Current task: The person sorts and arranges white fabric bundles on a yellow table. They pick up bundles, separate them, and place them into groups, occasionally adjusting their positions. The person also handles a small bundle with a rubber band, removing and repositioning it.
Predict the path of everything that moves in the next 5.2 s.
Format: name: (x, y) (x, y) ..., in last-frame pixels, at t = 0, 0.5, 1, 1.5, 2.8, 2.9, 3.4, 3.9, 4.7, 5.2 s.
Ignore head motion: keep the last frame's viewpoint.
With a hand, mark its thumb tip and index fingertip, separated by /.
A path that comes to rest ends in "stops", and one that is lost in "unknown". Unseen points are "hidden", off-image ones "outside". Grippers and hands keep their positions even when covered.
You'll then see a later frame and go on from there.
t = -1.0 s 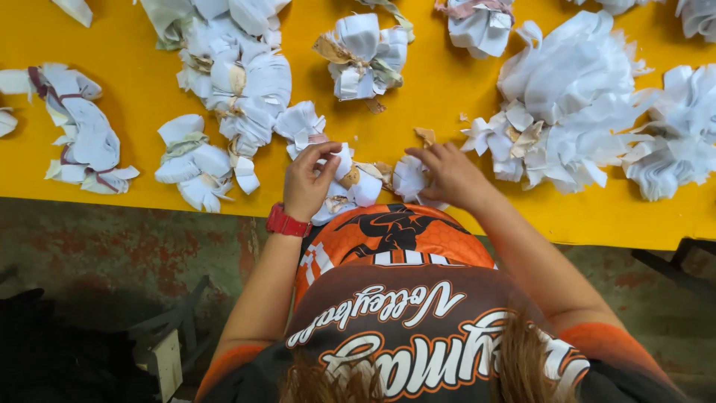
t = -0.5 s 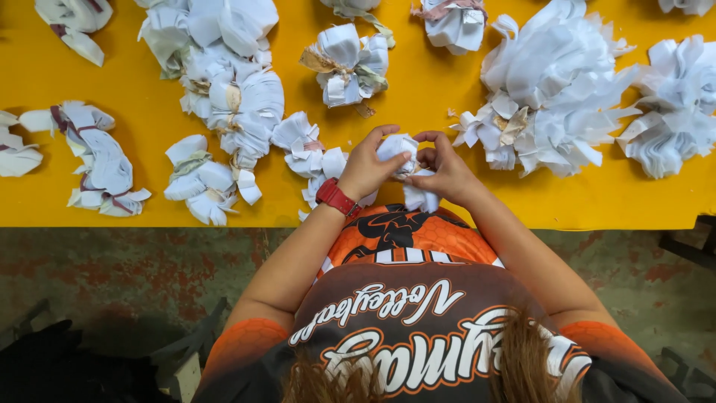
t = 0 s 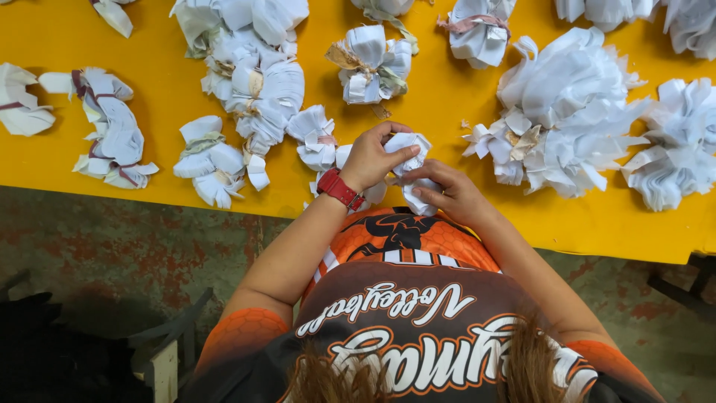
white label bundle with tan tie: (412, 171) (437, 92) (393, 100) (400, 96) (400, 96) (400, 96) (400, 96) (400, 96) hidden hidden
white label bundle with tan band: (354, 174) (354, 174) (354, 174) (358, 181) (391, 162) (393, 160) (397, 160) (410, 158) (377, 100) (389, 92)
white fabric bundle with tan knot: (341, 205) (341, 205) (341, 205) (341, 205) (341, 205) (341, 205) (341, 205) (341, 205) (341, 205) (355, 164)
left hand: (417, 147)/(409, 131) (372, 151)/(364, 135) (333, 174)/(327, 161) (347, 165)/(357, 162) (396, 167)/(385, 142) (389, 161)/(388, 147) (385, 158)/(395, 155) (396, 167)/(402, 162) (309, 188)/(317, 174) (374, 190)/(348, 150)
right hand: (411, 190)/(404, 177) (430, 111)/(431, 95) (395, 107)/(409, 85) (396, 147)/(401, 124) (396, 183)/(396, 131) (399, 183)/(397, 133) (405, 189)/(400, 133) (411, 195)/(410, 130) (397, 118)/(387, 78) (376, 193)/(370, 150)

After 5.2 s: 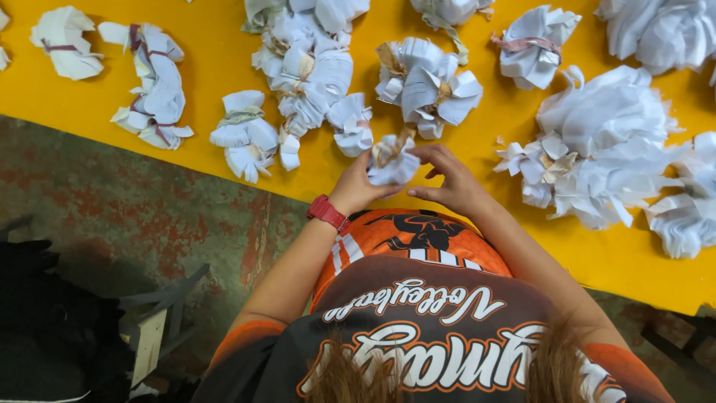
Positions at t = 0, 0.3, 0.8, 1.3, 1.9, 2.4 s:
white fabric bundle with tan knot: (392, 160) (422, 155) (421, 161) (425, 155) (427, 157) (429, 161)
left hand: (405, 189)/(384, 147) (414, 175)/(411, 141) (400, 160)/(406, 150) (421, 157)/(395, 150) (415, 159)/(412, 132) (422, 160)/(426, 143)
right hand: (406, 192)/(408, 149) (425, 169)/(432, 147) (431, 179)/(433, 159) (430, 181)/(429, 158) (424, 177)/(421, 161) (423, 167)/(452, 175)

